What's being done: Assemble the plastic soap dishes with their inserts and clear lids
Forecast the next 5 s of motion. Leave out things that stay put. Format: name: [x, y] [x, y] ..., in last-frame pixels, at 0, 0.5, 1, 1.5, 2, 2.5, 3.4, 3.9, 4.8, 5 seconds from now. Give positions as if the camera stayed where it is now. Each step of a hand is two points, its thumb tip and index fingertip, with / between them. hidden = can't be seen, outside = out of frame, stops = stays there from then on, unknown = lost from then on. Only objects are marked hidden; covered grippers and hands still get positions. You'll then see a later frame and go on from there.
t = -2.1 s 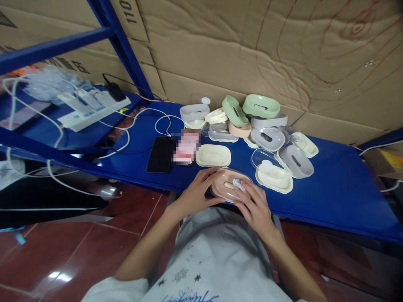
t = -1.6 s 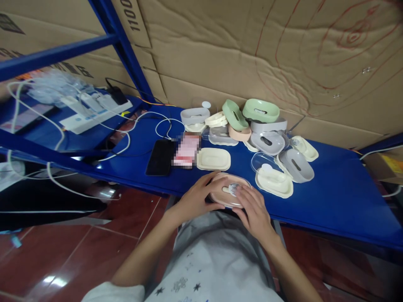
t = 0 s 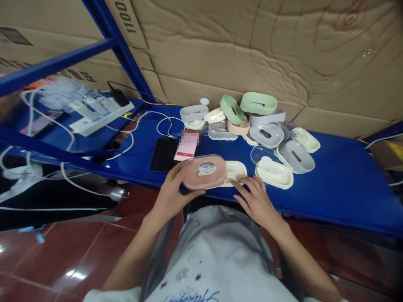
pink soap dish: [204, 173] [222, 150] stops
clear plastic lid: [205, 170] [224, 148] stops
cream soap dish tray: [232, 173] [235, 181] [234, 182] [232, 180] [232, 179] [232, 181] hidden hidden hidden hidden
grey soap dish: [296, 156] [296, 156] [296, 156] [296, 156] [296, 156] [304, 151] [233, 174] [231, 176] [229, 181] [227, 179]
clear plastic lid: [263, 157] [263, 157] [263, 157] [263, 159] [260, 158] [260, 158] [260, 158] [262, 156] [230, 176] [229, 176]
left hand: [203, 188]/[193, 161] [217, 162]/[211, 140] [225, 195]/[225, 184] [223, 192]/[222, 183] [222, 192]/[221, 183] [222, 193]/[223, 177] [223, 190]/[224, 175] [223, 191]/[221, 180] [226, 201]/[228, 175] [224, 193]/[223, 169]
right hand: [236, 195]/[230, 181] [255, 200]/[248, 187] [275, 175]/[274, 170] [272, 189]/[269, 183] [269, 188]/[267, 180] [298, 171]/[305, 160] [246, 189]/[236, 179] [273, 170]/[270, 166] [242, 160]/[236, 159] [240, 160]/[237, 154]

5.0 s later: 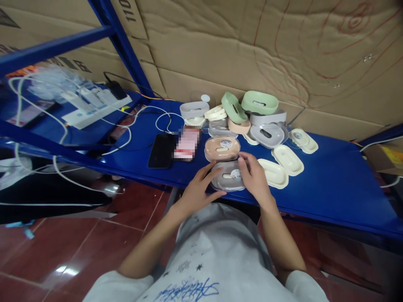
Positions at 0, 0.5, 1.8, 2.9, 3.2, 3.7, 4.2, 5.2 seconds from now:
grey soap dish: [228, 178] [228, 177] [325, 179] stops
clear plastic lid: [230, 174] [230, 174] [327, 176] stops
cream soap dish tray: [273, 174] [273, 174] [244, 181] hidden hidden hidden hidden hidden
grey soap dish: [267, 133] [267, 133] [270, 135] [237, 176] [236, 177] [235, 176] [237, 180] [240, 177]
clear plastic lid: hidden hidden [219, 125] [219, 125] [227, 123] [242, 118] [238, 178] [241, 173]
left hand: [224, 191]/[223, 168] [218, 189]/[220, 165] [225, 189]/[229, 187] [225, 186]/[230, 181] [224, 187]/[229, 181] [223, 186]/[228, 182] [224, 188]/[230, 170] [225, 187]/[228, 168]
right hand: [241, 160]/[237, 153] [231, 192]/[228, 171] [269, 149]/[267, 142] [231, 135]/[223, 131] [207, 130]/[208, 128] [244, 116]/[241, 110] [254, 194]/[252, 178] [247, 190]/[249, 172]

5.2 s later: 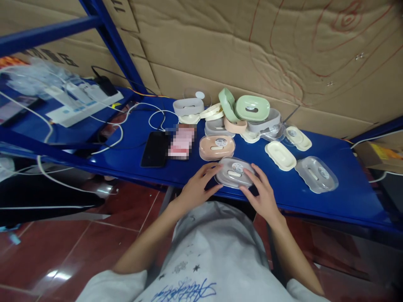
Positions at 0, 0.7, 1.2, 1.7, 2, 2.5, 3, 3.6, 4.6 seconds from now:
pink soap dish: [217, 147] [217, 147] [218, 148] [233, 171] [266, 158] [309, 163] [357, 167] stops
clear plastic lid: [219, 144] [219, 144] [219, 145] [235, 169] [268, 157] [311, 161] [359, 166] stops
grey soap dish: [235, 174] [244, 172] [340, 173] stops
clear plastic lid: [236, 171] [245, 169] [341, 170] stops
cream soap dish tray: [280, 155] [280, 155] [280, 155] [280, 155] [280, 155] [280, 155] [286, 152] [234, 173] hidden
green soap dish: [253, 108] [253, 108] [253, 108] [253, 108] [253, 108] [253, 108] [253, 108] [253, 107] [232, 169]
left hand: [221, 185]/[224, 167] [219, 184]/[221, 164] [213, 165]/[216, 146] [224, 185]/[227, 169] [225, 185]/[227, 162] [222, 179]/[227, 170] [222, 178]/[227, 172] [225, 183]/[231, 173] [224, 183]/[231, 169]
right hand: [242, 187]/[244, 169] [251, 187]/[254, 170] [333, 180]/[349, 171] [253, 191]/[263, 164] [272, 175]/[278, 154] unknown

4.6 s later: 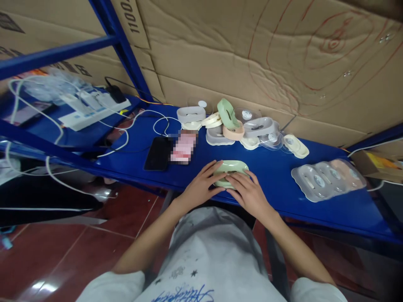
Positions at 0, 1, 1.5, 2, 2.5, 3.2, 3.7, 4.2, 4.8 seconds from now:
green soap dish: [230, 173] [230, 173] [230, 173] [228, 171] [231, 172] [313, 144] [311, 148] stops
clear plastic lid: [272, 139] [271, 143] [267, 151] [229, 168] [232, 170] [314, 143] stops
clear plastic lid: hidden hidden [265, 155] [264, 168] [264, 168] [264, 168] [248, 173] [229, 171] [212, 162]
cream soap dish tray: [296, 146] [296, 146] [296, 146] [296, 146] [296, 146] [296, 146] [296, 146] [289, 144] [250, 169]
clear plastic lid: [291, 143] [291, 143] [291, 143] [291, 143] [291, 143] [291, 143] [291, 143] [287, 142] [245, 160]
left hand: [223, 188]/[229, 174] [223, 187]/[228, 177] [223, 186]/[228, 172] [222, 183]/[220, 158] [223, 184]/[222, 160] [221, 182]/[224, 173] [226, 191]/[232, 175] [224, 184]/[228, 170] [222, 181]/[228, 168]
right hand: [231, 188]/[225, 178] [259, 149]/[259, 138] [259, 155]/[261, 141] [228, 184]/[222, 165] [234, 186]/[228, 167] [311, 144]/[321, 138] [257, 174]/[255, 161] [282, 153]/[295, 146] [253, 176]/[247, 161]

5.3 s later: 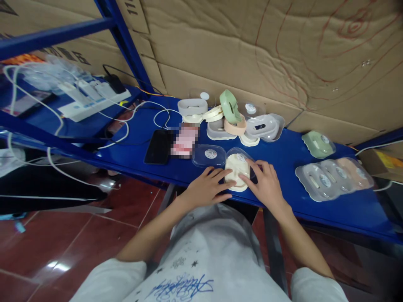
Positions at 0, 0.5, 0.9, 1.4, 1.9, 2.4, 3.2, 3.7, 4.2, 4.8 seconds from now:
clear plastic lid: [209, 155] [209, 155] [209, 155] [209, 155] [209, 155] [209, 155] [209, 155] [244, 161] [233, 171] [235, 171]
cream soap dish tray: [237, 172] [236, 175] [235, 176] [236, 175] [239, 172] [234, 186] [239, 198] [237, 203] hidden hidden
clear plastic lid: [239, 160] [237, 172] [235, 173] [268, 153] [277, 159] stops
pink soap dish: [235, 127] [235, 127] [235, 127] [235, 127] [243, 128] [240, 175] [239, 184] [237, 188] [231, 174] [233, 174]
left hand: [230, 196]/[236, 183] [223, 188]/[233, 171] [227, 191]/[233, 171] [225, 186]/[230, 180] [220, 180]/[226, 176] [221, 184]/[232, 172] [226, 192]/[232, 188] [225, 195]/[229, 189] [226, 186]/[225, 158] [226, 187]/[228, 162]
right hand: [245, 175]/[246, 158] [249, 188]/[242, 169] [245, 188]/[240, 170] [263, 158]/[262, 145] [245, 138]/[245, 130] [254, 194]/[251, 181] [243, 168]/[230, 161] [247, 174]/[249, 160] [244, 186]/[237, 171] [244, 187]/[241, 169]

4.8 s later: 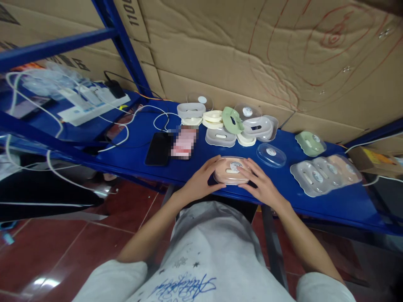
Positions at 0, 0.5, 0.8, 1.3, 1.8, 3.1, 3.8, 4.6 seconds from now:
clear plastic lid: [233, 169] [291, 137] stops
clear plastic lid: [271, 155] [271, 155] [271, 155] [271, 155] [271, 155] [271, 155] [269, 162] [216, 168]
pink soap dish: [231, 171] [290, 139] stops
grey soap dish: [221, 137] [221, 137] [221, 137] [224, 145] [236, 150] [232, 157] [221, 169] [217, 172]
cream soap dish tray: hidden hidden hidden [224, 154] [227, 181] [220, 173] [221, 181] hidden
left hand: [225, 185]/[226, 161] [223, 181]/[227, 173] [223, 180]/[227, 172] [222, 156]/[222, 150] [229, 159]/[233, 152] [216, 184]/[216, 156] [214, 182]/[216, 158] [217, 184]/[216, 155]
right hand: [242, 185]/[239, 167] [289, 142]/[298, 135] [276, 142]/[277, 140] [238, 162]/[235, 149] [238, 160]/[235, 153] [245, 168]/[239, 162] [261, 168]/[268, 151] [215, 185]/[212, 164]

